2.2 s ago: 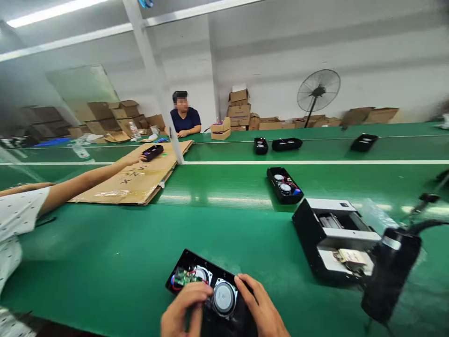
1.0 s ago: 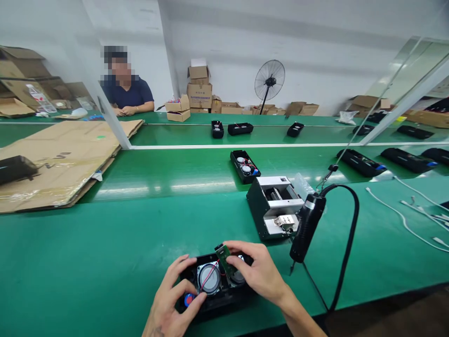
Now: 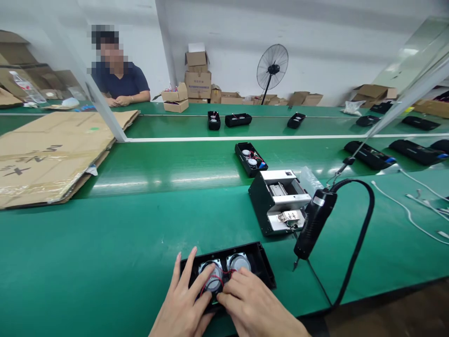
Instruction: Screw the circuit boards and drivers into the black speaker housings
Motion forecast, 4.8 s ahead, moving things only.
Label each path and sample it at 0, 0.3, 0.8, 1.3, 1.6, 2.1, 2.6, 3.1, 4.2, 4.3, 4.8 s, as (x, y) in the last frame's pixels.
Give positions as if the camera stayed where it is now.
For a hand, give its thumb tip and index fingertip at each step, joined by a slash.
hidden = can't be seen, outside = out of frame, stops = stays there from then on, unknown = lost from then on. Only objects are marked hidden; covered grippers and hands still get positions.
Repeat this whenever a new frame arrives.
black speaker housing with two drivers: (226, 278) (226, 276) (219, 256) (218, 254) (221, 255) (223, 273) (220, 271) (226, 258) (227, 257) (227, 258) (231, 259)
black hanging electric screwdriver: (314, 223) (314, 223) (314, 223) (314, 223) (314, 223) (314, 223) (337, 234) (342, 207) (260, 270) (262, 273) (246, 298)
left hand: (203, 299)/(211, 296) (201, 300)/(213, 293) (213, 280)/(197, 271) (215, 277)/(197, 265) (213, 277)/(201, 270) (213, 301)/(205, 297) (214, 292)/(209, 289) (222, 279)/(212, 279) (226, 277)/(232, 260) (225, 277)/(233, 260) (222, 270)/(228, 262)
right hand: (226, 300)/(217, 304) (222, 300)/(215, 300) (220, 273)/(209, 260) (220, 271)/(212, 262) (217, 270)/(212, 259) (300, 239)/(314, 237) (308, 230)/(318, 224) (299, 204)/(311, 197) (213, 284)/(224, 266) (211, 285)/(222, 273) (201, 303)/(210, 283)

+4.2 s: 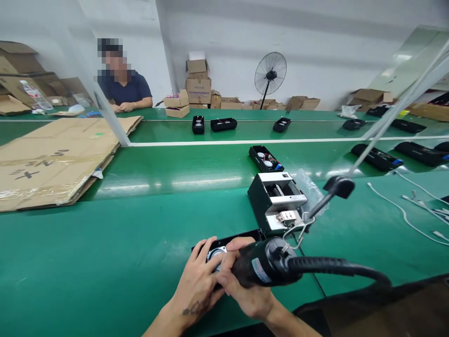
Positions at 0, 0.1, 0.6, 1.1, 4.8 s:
black speaker housing with two drivers: (228, 257) (227, 258) (235, 260) (255, 282) (206, 157)
black hanging electric screwdriver: (258, 264) (260, 267) (245, 292) (354, 208) (308, 224)
left hand: (227, 277)/(233, 260) (226, 277)/(233, 260) (223, 269)/(229, 261) (212, 281)/(209, 269) (198, 210)/(202, 211)
right hand: (214, 277)/(225, 261) (212, 279)/(223, 267) (203, 297)/(212, 278) (319, 195)/(330, 195) (239, 246)/(235, 243)

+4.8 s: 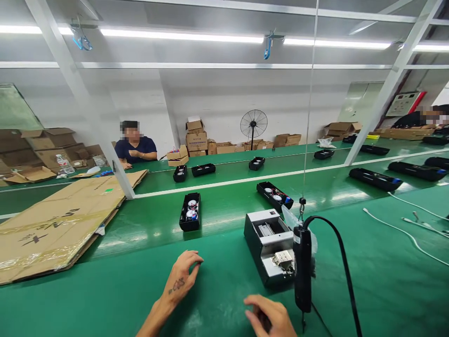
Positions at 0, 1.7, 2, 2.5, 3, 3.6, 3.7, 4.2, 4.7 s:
left hand: (196, 262)/(201, 263) (192, 270)/(199, 269) (193, 270)/(199, 269) (198, 281)/(207, 277) (203, 286)/(210, 275) (207, 289)/(211, 269) (207, 290)/(211, 268) (206, 291)/(211, 268) (204, 296)/(211, 269)

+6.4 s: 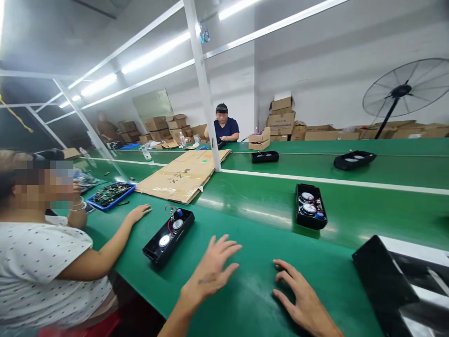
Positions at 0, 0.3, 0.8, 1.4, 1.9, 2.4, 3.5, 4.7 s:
black speaker housing with two drivers: (169, 236) (169, 236) (221, 276) (304, 327) (311, 332) (307, 329) (315, 335) (311, 303)
small green circuit board: (172, 214) (172, 214) (172, 214) (172, 214) (278, 330) (331, 331) outside hidden
left hand: (232, 265)/(237, 249) (151, 265)/(157, 251) (252, 293)/(252, 293) (238, 284)/(242, 268) (263, 313)/(272, 308) (279, 320)/(275, 331) outside (288, 319)/(274, 295)
right hand: (276, 289)/(275, 288) (274, 289)/(269, 285) (271, 321)/(263, 284) outside/(337, 309) (308, 331)/(290, 322) outside/(316, 308) outside (301, 322)/(295, 302)

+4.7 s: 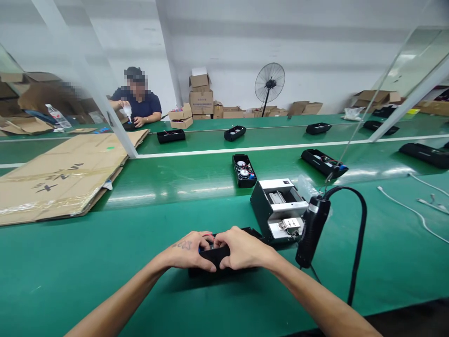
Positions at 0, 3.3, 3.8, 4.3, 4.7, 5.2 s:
black hanging electric screwdriver: (312, 231) hidden hidden (368, 252) (331, 210) (338, 272)
black speaker housing with two drivers: (224, 253) (231, 265) (236, 267) (219, 268) stops
left hand: (213, 275)/(202, 263) (225, 284)/(229, 283) (229, 285)/(234, 274) (205, 282)/(205, 283) (232, 290)/(229, 275) (235, 284)/(234, 281)

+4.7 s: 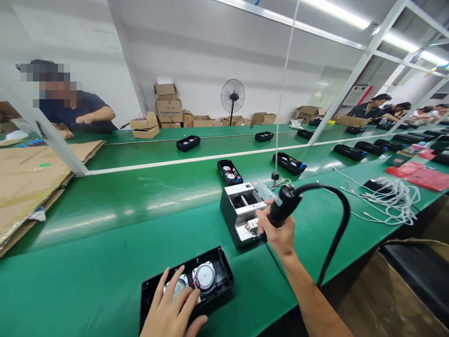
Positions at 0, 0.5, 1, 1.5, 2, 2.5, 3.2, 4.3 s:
black hanging electric screwdriver: (281, 209) (284, 264) (267, 271) (296, 281) (298, 292) stops
left hand: (203, 311)/(201, 295) (206, 303)/(206, 300) (206, 303)/(206, 302) (210, 306)/(210, 300) (212, 311)/(207, 297) (206, 303)/(209, 303) (200, 302)/(208, 304) (200, 302)/(209, 302)
right hand: (257, 211)/(264, 207) (247, 265)/(254, 248) (228, 275)/(236, 254) (257, 275)/(261, 254) (248, 282)/(261, 258) (263, 292)/(258, 269) (262, 291)/(259, 271) (261, 296)/(259, 276)

